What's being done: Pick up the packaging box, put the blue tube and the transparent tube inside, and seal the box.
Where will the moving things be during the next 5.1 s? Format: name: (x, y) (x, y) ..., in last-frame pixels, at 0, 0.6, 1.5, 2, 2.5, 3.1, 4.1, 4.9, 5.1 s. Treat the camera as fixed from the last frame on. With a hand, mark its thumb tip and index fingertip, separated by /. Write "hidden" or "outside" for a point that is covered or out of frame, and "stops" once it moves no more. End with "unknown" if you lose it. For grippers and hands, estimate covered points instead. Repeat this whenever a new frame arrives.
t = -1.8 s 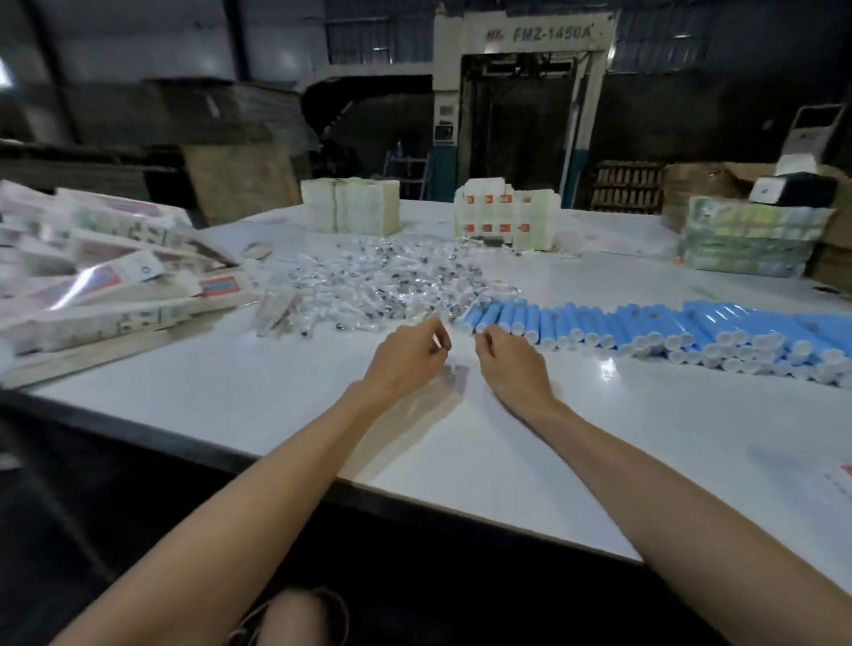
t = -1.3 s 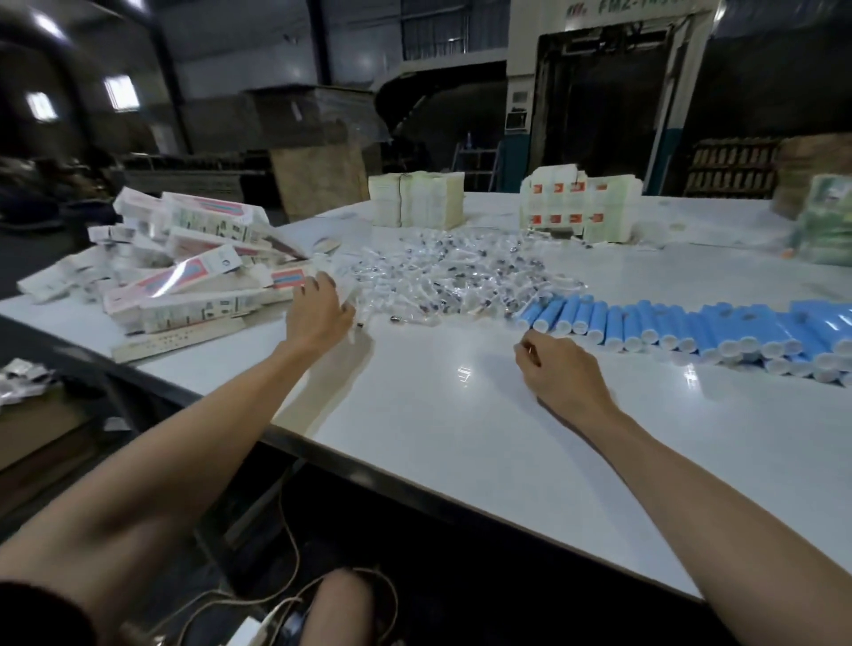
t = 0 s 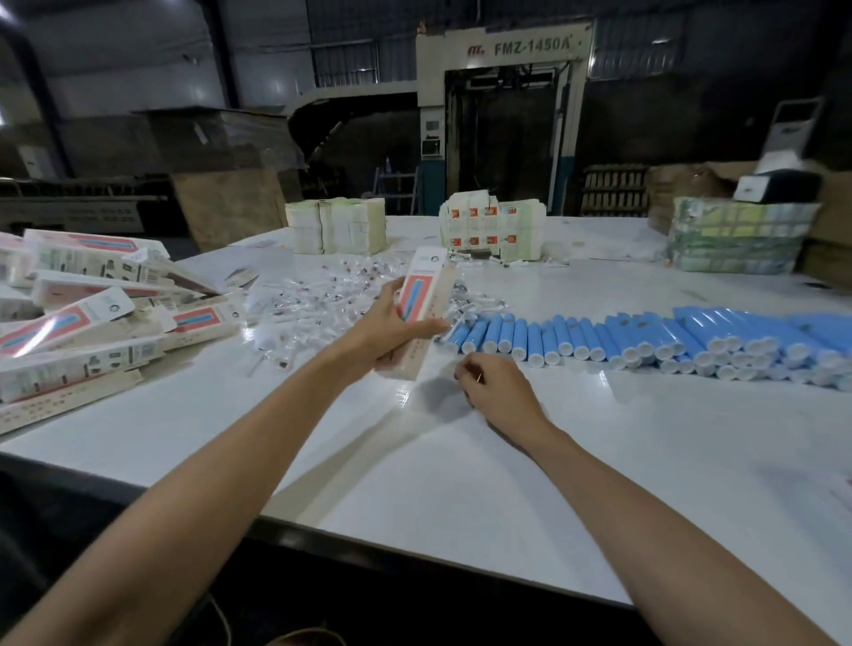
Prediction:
white printed packaging box: (417, 313) (443, 339) (461, 356) (468, 367) (471, 371) (446, 356) (388, 337) (469, 362) (475, 367)
blue tube: (535, 342) (535, 342) (571, 341) (531, 235) (509, 277) hidden hidden hidden hidden
small transparent tube: hidden hidden hidden hidden hidden hidden (436, 314) (545, 305) (539, 256)
left hand: (447, 323)/(415, 286) (471, 326)/(461, 331) (474, 340)/(479, 327) (491, 352)/(485, 325) (496, 355)/(495, 334) (465, 342)/(465, 327) (393, 319)/(392, 312) (489, 348)/(483, 329) (498, 352)/(492, 330)
right hand: (462, 370)/(462, 384) (550, 357)/(545, 347) (583, 382)/(582, 362) (533, 237)/(532, 237) (505, 278)/(530, 225) (489, 302)/(488, 299) (451, 340)/(438, 328) (560, 291)/(566, 290) (556, 239)/(577, 227)

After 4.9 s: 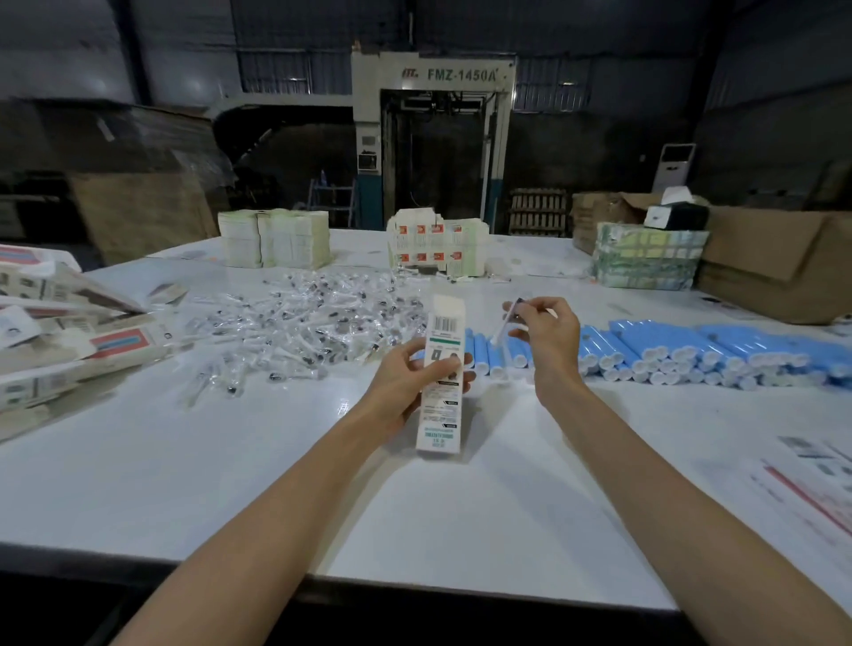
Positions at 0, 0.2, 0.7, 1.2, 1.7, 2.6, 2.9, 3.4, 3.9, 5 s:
white printed packaging box: (443, 381) (452, 386) (452, 386) (450, 379) (455, 385) (463, 404) (464, 404) (462, 407) (467, 415) (459, 403)
small transparent tube: (507, 322) (504, 276) (457, 298) hidden hidden hidden hidden hidden hidden hidden
left hand: (459, 365)/(449, 346) (469, 370)/(459, 347) (468, 369)/(459, 346) (463, 365)/(455, 344) (467, 364)/(446, 312) (481, 380)/(459, 331) (482, 382)/(455, 332) (482, 384)/(458, 332) (486, 393)/(465, 331) (474, 375)/(449, 332)
right hand: (520, 308)/(527, 307) (520, 260)/(539, 250) (463, 292)/(462, 286) (479, 313)/(478, 298) (468, 335)/(458, 320) (487, 324)/(481, 321) (487, 318)/(474, 326) (481, 334)/(479, 332) (483, 338)/(482, 343) (467, 340)/(462, 332)

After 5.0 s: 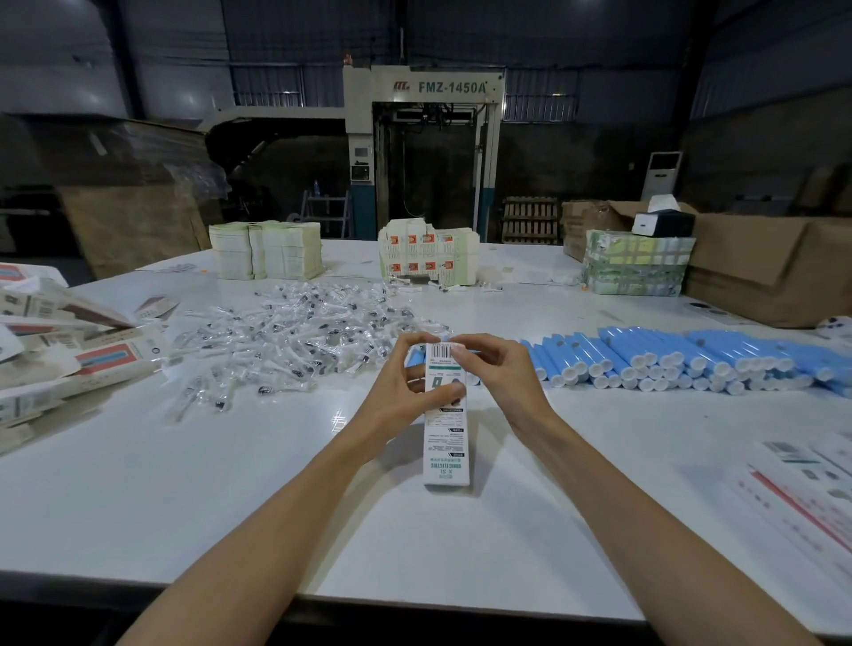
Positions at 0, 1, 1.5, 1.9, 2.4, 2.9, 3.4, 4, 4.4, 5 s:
white printed packaging box: (446, 414) (701, 441) outside (797, 491) stops
white printed packaging box: (8, 344) (8, 344) (8, 344) (8, 344) (8, 344) (8, 344) outside (159, 375) (367, 370) (414, 400)
left hand: (462, 386)/(437, 343) (482, 423)/(486, 379) (472, 424)/(490, 403) (463, 414)/(476, 409) (432, 392)/(439, 385) (186, 386)/(182, 362) outside (178, 343)/(169, 348) (357, 335)/(354, 336) (402, 370)/(420, 371)
right hand: (455, 350)/(450, 342) (635, 386)/(668, 395) (806, 465)/outside (669, 378)/(689, 394) (457, 377)/(461, 401) (451, 384)/(461, 411) (440, 389)/(453, 414) (439, 390)/(451, 416) (438, 390)/(446, 416) (480, 385)/(482, 372)

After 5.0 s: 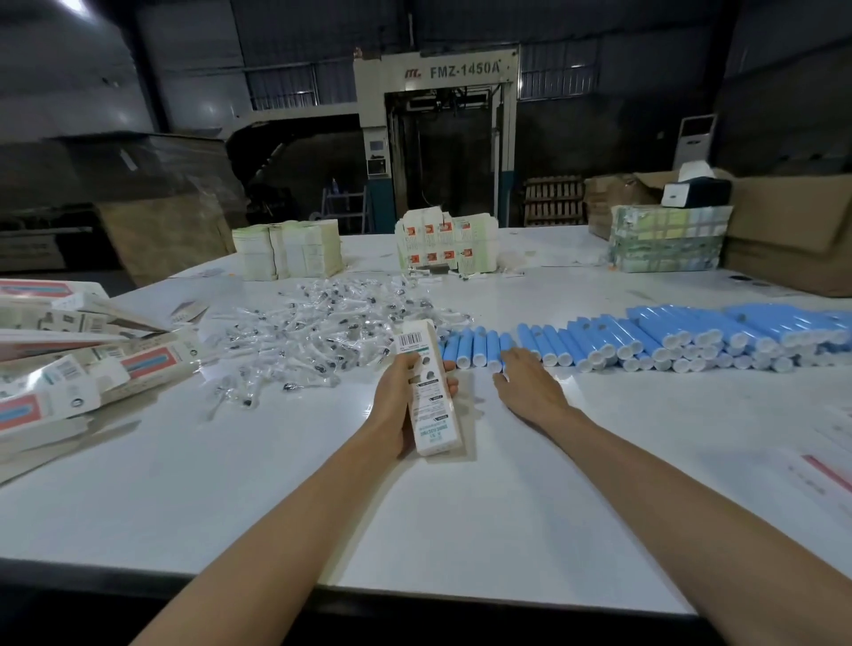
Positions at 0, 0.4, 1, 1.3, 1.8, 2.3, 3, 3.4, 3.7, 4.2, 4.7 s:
white printed packaging box: (430, 390) (425, 388) (431, 391) (435, 397) (434, 403) (368, 374) (356, 356) (374, 364) (406, 383) (419, 389) (417, 391)
blue tube: (507, 346) (524, 363) (531, 299) (494, 264) (474, 302) hidden hidden hidden hidden hidden hidden
small transparent tube: hidden hidden hidden hidden hidden hidden hidden hidden hidden (483, 276) (436, 290)
left hand: (421, 361)/(439, 361) (430, 355)/(439, 350) (453, 360)/(449, 339) (459, 361)/(457, 340) (459, 361)/(460, 344) (377, 344)/(379, 337) (369, 338)/(372, 328) (390, 340)/(393, 333) (422, 352)/(422, 342) (445, 354)/(440, 337) (450, 353)/(441, 332)
right hand: (502, 372)/(504, 360) (540, 394)/(531, 393) (526, 294)/(524, 306) (482, 259)/(511, 248) (462, 302)/(472, 279) (437, 340)/(429, 335) (370, 330)/(375, 348) (478, 364)/(479, 367) (521, 414)/(495, 388) (475, 283)/(488, 267) (437, 297)/(440, 274)

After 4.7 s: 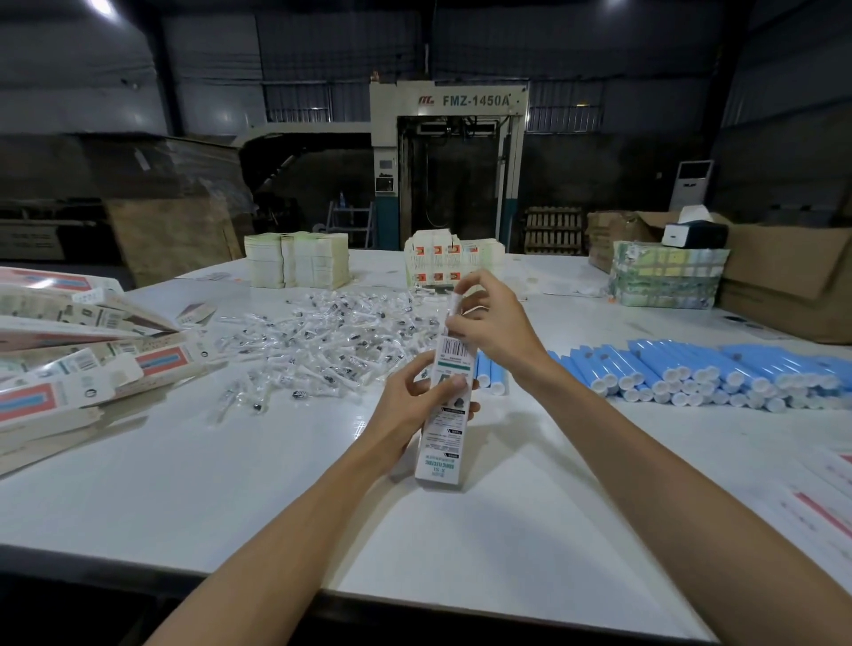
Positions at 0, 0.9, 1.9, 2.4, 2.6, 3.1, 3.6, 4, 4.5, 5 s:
white printed packaging box: (447, 406) (452, 405) (466, 440) (464, 435) (464, 434) (468, 443) (461, 429) (461, 436) (467, 413) (577, 401)
left hand: (464, 372)/(455, 351) (466, 371)/(438, 321) (483, 402)/(477, 362) (483, 395)/(472, 354) (486, 396)/(471, 352) (490, 409)/(467, 350) (478, 393)/(461, 352) (478, 395)/(459, 361) (464, 388)/(436, 353) (488, 428)/(478, 375)
right hand: (455, 318)/(459, 296) (472, 364)/(472, 332) (495, 356)/(495, 357) (490, 343)/(483, 357) (490, 344)/(482, 355) (489, 363)/(491, 368) (476, 370)/(471, 354) (474, 372)/(470, 362) (470, 371)/(446, 378) (566, 383)/(562, 373)

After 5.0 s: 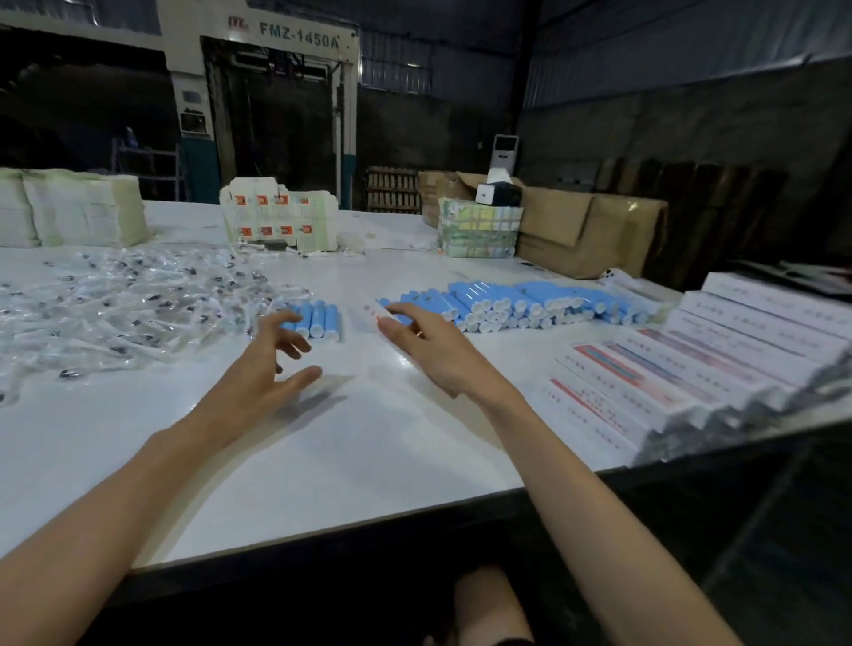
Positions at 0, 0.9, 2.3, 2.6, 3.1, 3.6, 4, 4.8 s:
white printed packaging box: (395, 332) (727, 348) hidden hidden hidden hidden hidden hidden
white printed packaging box: outside outside outside outside outside (141, 290) (247, 341) (262, 347)
blue tube: (332, 321) (332, 321) (332, 321) (332, 321) (332, 321) (332, 321) (333, 314) (359, 321)
left hand: (318, 371)/(302, 320) (304, 376)/(315, 332) (46, 388)/(46, 368) outside outside (131, 254)/(149, 281) (236, 308)/(251, 322) (266, 310)/(279, 317)
right hand: (383, 315)/(383, 309) (675, 332)/(694, 314) (265, 342)/(263, 369) (252, 345)/(252, 372) (245, 350)/(244, 374) (250, 348)/(250, 371) (318, 326)/(320, 313) (350, 346)/(359, 333)

